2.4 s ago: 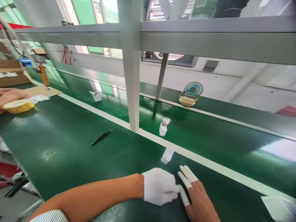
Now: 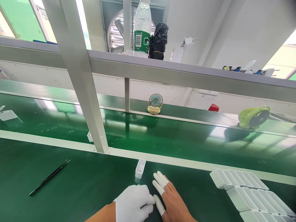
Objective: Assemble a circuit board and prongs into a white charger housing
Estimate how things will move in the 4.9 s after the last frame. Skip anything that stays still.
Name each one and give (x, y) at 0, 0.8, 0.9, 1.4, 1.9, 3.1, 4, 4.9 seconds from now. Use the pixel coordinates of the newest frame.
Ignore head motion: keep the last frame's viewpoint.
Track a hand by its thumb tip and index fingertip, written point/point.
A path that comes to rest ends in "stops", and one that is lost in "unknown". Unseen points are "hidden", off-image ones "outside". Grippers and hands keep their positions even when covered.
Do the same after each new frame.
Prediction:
left hand: (150, 206)/(146, 211) (150, 207)/(147, 212) (150, 206)/(146, 211) (152, 206)/(150, 211) (151, 206)/(149, 211) (153, 206)/(153, 209) (151, 207)/(150, 211) (152, 207)/(151, 211)
right hand: (159, 196)/(153, 183) (158, 195)/(152, 185) (159, 195)/(152, 185) (163, 199)/(156, 195) (160, 196)/(152, 183) (158, 195)/(157, 195) (155, 201)/(155, 195) (157, 196)/(151, 184)

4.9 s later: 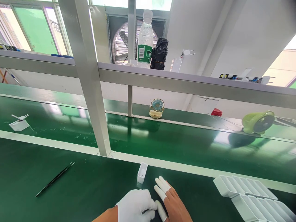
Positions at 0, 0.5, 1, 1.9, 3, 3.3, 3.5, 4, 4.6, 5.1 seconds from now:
right hand: (159, 202)/(153, 189) (160, 203)/(155, 197) (160, 204)/(157, 200) (160, 206)/(156, 197) (160, 205)/(157, 200) (160, 206)/(157, 201) (160, 205)/(157, 201) (161, 205)/(156, 198) (162, 202)/(154, 189) (161, 202)/(154, 187)

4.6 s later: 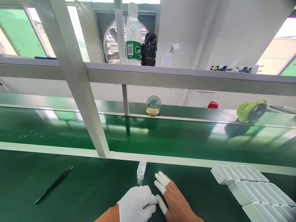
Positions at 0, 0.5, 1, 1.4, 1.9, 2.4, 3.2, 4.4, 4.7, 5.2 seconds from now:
left hand: (153, 206)/(153, 211) (153, 206)/(152, 210) (153, 203)/(154, 209) (153, 202)/(154, 207) (152, 203)/(154, 209) (151, 205)/(151, 210) (152, 202)/(158, 205) (152, 204)/(155, 209) (152, 202)/(156, 208) (155, 199)/(156, 201)

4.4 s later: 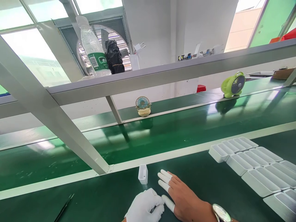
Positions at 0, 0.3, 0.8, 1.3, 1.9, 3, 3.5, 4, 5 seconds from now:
left hand: (160, 205)/(165, 209) (160, 204)/(165, 208) (161, 200)/(163, 202) (162, 202)/(163, 204) (162, 203)/(163, 198) (162, 202)/(163, 199) (162, 203)/(160, 201) (161, 204)/(160, 199) (162, 204)/(163, 203)

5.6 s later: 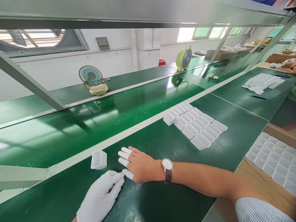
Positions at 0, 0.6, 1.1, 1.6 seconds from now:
left hand: (122, 181)/(126, 174) (122, 181)/(126, 178) (121, 180)/(126, 181) (121, 181)/(125, 182)
right hand: (124, 172)/(120, 160) (124, 173)/(119, 160) (125, 173)/(119, 161) (124, 169)/(123, 152)

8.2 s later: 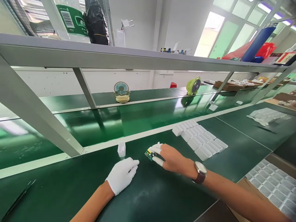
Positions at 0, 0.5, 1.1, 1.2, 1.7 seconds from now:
white charger housing: (122, 149) (121, 149) (129, 160) (130, 160) (131, 162)
circuit board with wired prong cap: (150, 154) (151, 156) (136, 152) (137, 154) (136, 159)
left hand: (135, 166)/(139, 165) (126, 153)/(114, 139) (131, 167)/(130, 148) (132, 168)/(131, 147) (134, 169)/(132, 149)
right hand: (156, 159)/(152, 153) (158, 159)/(149, 150) (145, 156)/(139, 143) (145, 159)/(139, 147) (145, 165)/(138, 153)

